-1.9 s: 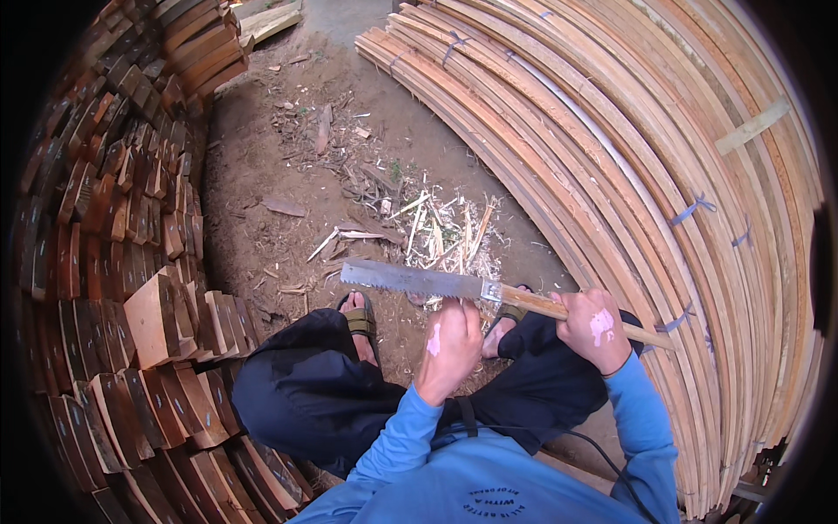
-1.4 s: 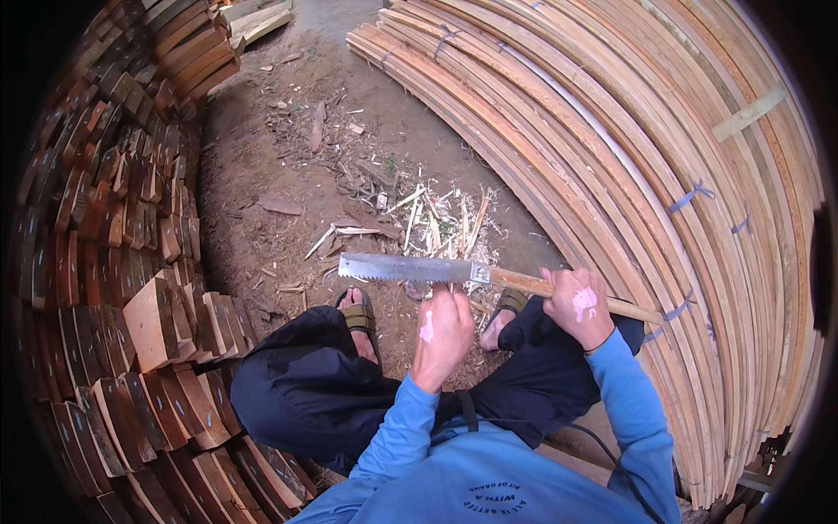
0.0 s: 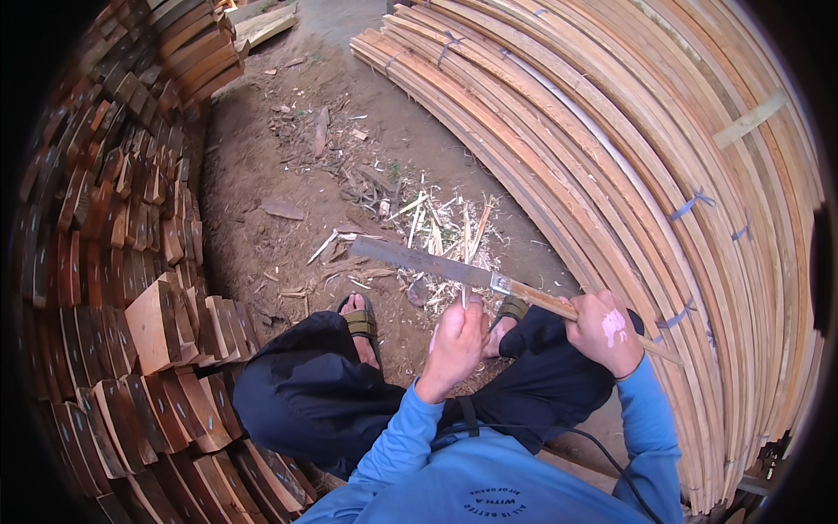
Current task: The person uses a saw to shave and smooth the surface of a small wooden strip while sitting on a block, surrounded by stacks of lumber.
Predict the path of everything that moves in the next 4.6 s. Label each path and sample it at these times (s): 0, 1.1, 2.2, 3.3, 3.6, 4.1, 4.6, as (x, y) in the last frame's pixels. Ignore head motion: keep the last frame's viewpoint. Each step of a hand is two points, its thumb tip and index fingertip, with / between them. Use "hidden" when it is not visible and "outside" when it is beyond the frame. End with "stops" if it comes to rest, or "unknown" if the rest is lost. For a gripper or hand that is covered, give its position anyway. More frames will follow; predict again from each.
hand saw with wooden handle: (501, 283) (530, 226) (506, 245) (494, 274) (491, 276) (495, 276) (483, 289)
small pointed wooden strip: (463, 299) (466, 275) (453, 277) (459, 284) (454, 286) (456, 285) (452, 293)
left hand: (478, 296)/(477, 322) (468, 286)/(484, 302) (458, 280)/(469, 293) (463, 290)/(463, 299) (459, 290)/(457, 299) stops
right hand: (565, 307)/(578, 313) (573, 282)/(578, 288) (553, 290)/(572, 297) (544, 312)/(566, 312) (539, 316)/(561, 318) (539, 322)/(562, 328) (539, 322)/(560, 327)

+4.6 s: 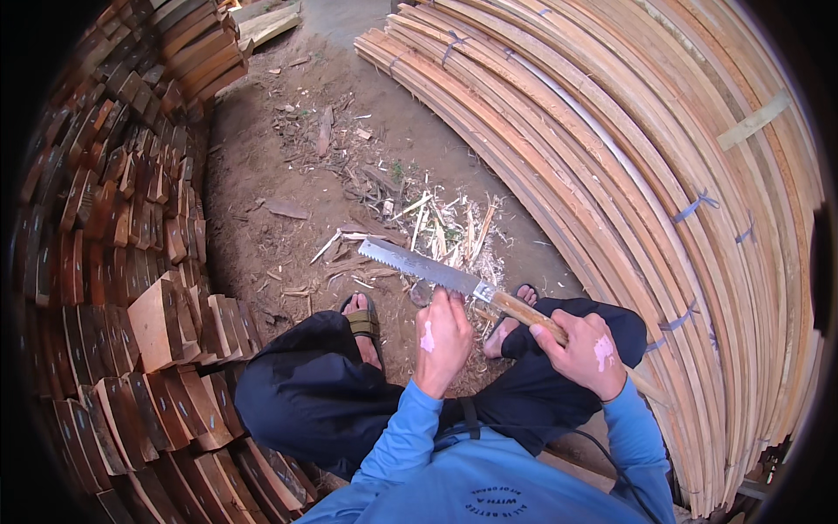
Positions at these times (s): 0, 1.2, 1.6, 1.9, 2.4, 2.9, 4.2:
hand saw with wooden handle: (484, 291) (507, 275) (498, 279) (499, 275) (479, 286) (521, 231) (510, 246)
small pointed wooden strip: (453, 295) (460, 278) (452, 287) (455, 283) (443, 290) (453, 275) (461, 277)
right hand: (541, 324)/(562, 328) (555, 310)/(575, 320) (548, 323)/(570, 330) (546, 321)/(570, 328) (531, 322)/(554, 325) (556, 281)/(565, 297) (548, 290)/(564, 302)

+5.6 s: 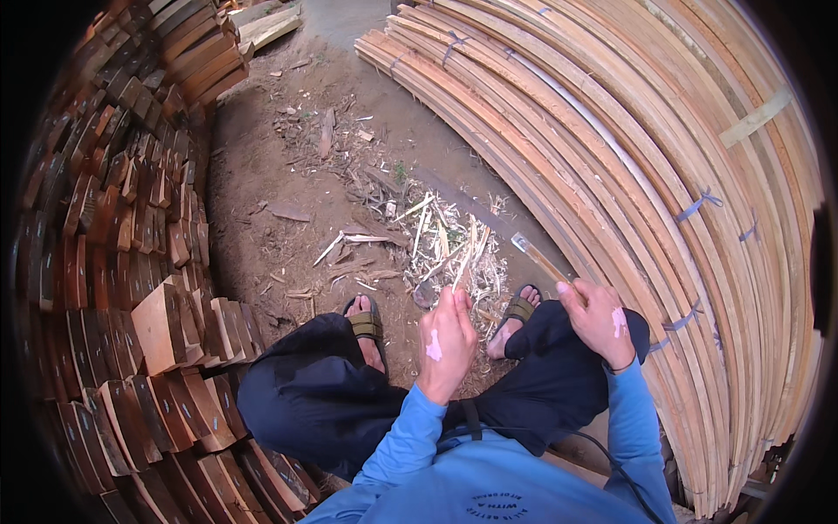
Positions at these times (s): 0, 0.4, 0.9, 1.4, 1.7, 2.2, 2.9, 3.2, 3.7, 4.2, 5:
hand saw with wooden handle: (521, 242) (501, 267) (488, 291) (500, 264) (486, 295) (496, 282) (501, 263) (489, 285) (500, 265) (533, 225) (535, 239)
small pointed wooden strip: (460, 276) (454, 281) (450, 292) (457, 279) (452, 294) (451, 286) (451, 281) (448, 288) (452, 277) (485, 287) (472, 283)
left hand: (460, 291)/(461, 303) (456, 292)/(456, 304) (457, 294)/(454, 303) (459, 296)/(454, 305) (457, 299)/(452, 306) (457, 295)/(452, 306) (452, 288)/(460, 305) (451, 289)/(458, 304) (451, 286)/(464, 304) (473, 295)/(486, 313) (468, 293)/(482, 310)
right hand: (557, 288)/(573, 301) (549, 306)/(569, 318) (541, 327)/(565, 338) (547, 310)/(566, 327) (539, 329)/(561, 336) (544, 320)/(568, 336) (544, 308)/(562, 325) (540, 321)/(562, 331) (548, 308)/(566, 320) (561, 277)/(575, 290) (571, 287)/(585, 303)

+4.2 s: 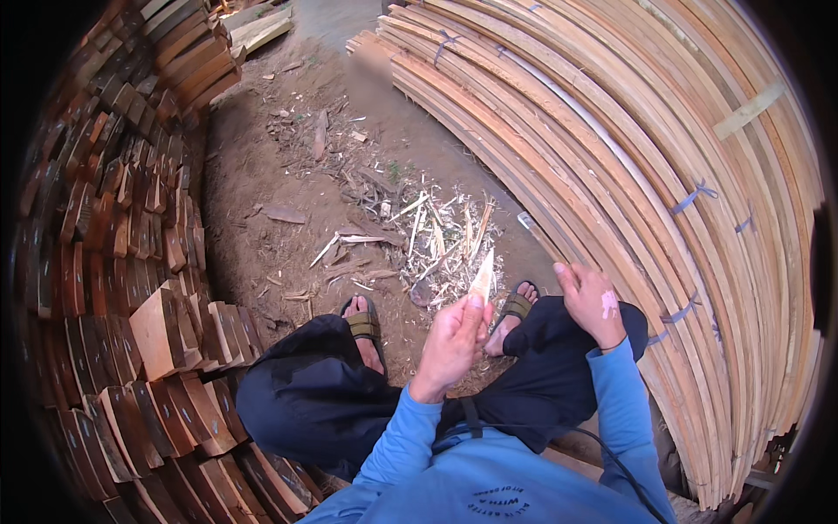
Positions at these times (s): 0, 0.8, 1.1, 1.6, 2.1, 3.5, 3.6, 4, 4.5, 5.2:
hand saw with wooden handle: (526, 221) (529, 236) (505, 288) (521, 234) (505, 284) (511, 249) (521, 245) (487, 283) (487, 272) (479, 286)
small pointed wooden strip: (481, 284) (467, 280) (459, 301) (486, 299) (462, 298) (455, 282) (462, 283) (448, 288) (451, 284) (441, 290)
left hand: (469, 292)/(481, 310) (463, 290)/(477, 307) (454, 291)/(462, 307) (471, 301)/(475, 321) (461, 294)/(466, 309) (456, 290)/(461, 302) (458, 290)/(466, 300) (450, 285)/(458, 292) (448, 287)/(458, 294) (445, 291)/(448, 294)
right hand: (556, 272)/(570, 285) (566, 282)/(581, 298) (555, 315)/(575, 327) (560, 275)/(576, 290) (554, 308)/(576, 321) (549, 299)/(571, 309) (557, 289)/(578, 302) (536, 320)/(559, 324) (539, 309)/(559, 317) (532, 323)/(555, 331)

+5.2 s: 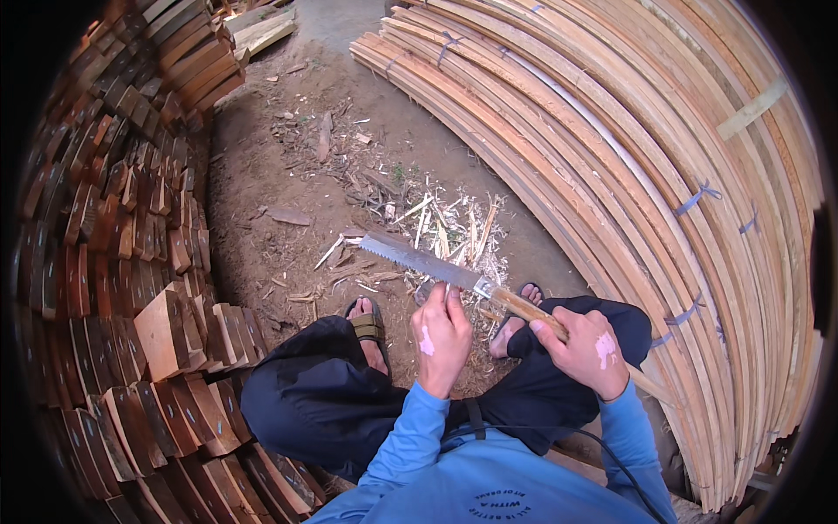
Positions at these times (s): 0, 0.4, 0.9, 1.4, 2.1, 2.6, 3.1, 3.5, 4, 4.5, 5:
hand saw with wooden handle: (484, 287) (476, 283) (486, 281) (501, 258) (493, 279) (504, 262) (497, 268) (483, 282) (474, 277) (473, 280) (467, 279)
small pointed wooden strip: (446, 291) (441, 283) (449, 284) (461, 276) (453, 282) (456, 276) (459, 278) (452, 283) stops
right hand: (537, 324)/(560, 332) (529, 316)/(552, 322) (536, 321)/(557, 331) (545, 305)/(560, 317) (541, 319)/(559, 331) (548, 309)/(565, 324) (540, 312)/(560, 329) (529, 317)/(550, 328) (522, 314)/(541, 325) (524, 313)/(544, 326) (514, 314)/(535, 318)

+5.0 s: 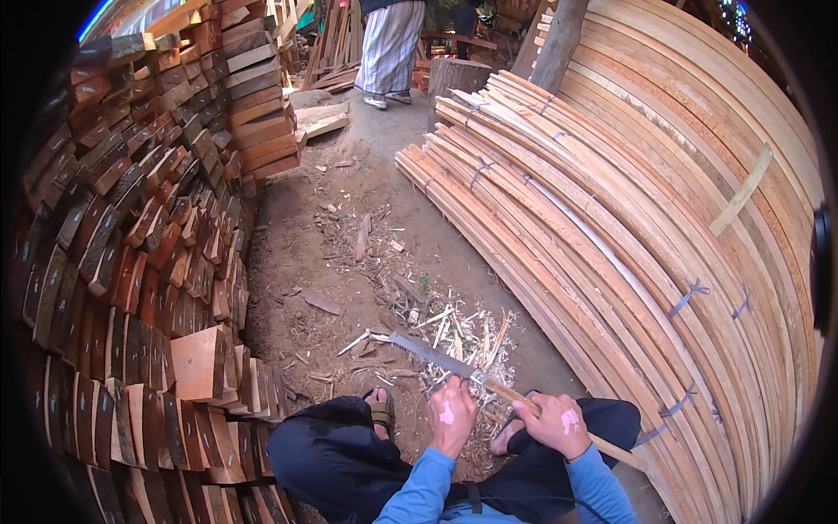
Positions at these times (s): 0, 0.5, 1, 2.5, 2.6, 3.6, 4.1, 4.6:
hand saw with wooden handle: (479, 377) (498, 360) (495, 364) (509, 377) (513, 376) (526, 346) (503, 385) (523, 345)
small pointed wooden strip: (462, 381) (466, 371) (464, 371) (467, 379) (470, 378) (526, 390) (469, 389) (485, 375)
left hand: (465, 382)/(462, 389) (469, 379)/(466, 376) (467, 377)/(464, 377) (466, 375)/(475, 389) (466, 375)/(475, 389) (510, 393)/(510, 415) (479, 384)/(481, 386) (477, 384)/(478, 388)
right hand: (516, 406)/(535, 412) (533, 395)/(545, 407) (533, 398)/(548, 410) (548, 401)/(569, 408) (548, 400)/(569, 407) (558, 378)/(573, 392) (543, 413)/(562, 419) (545, 388)/(561, 396)

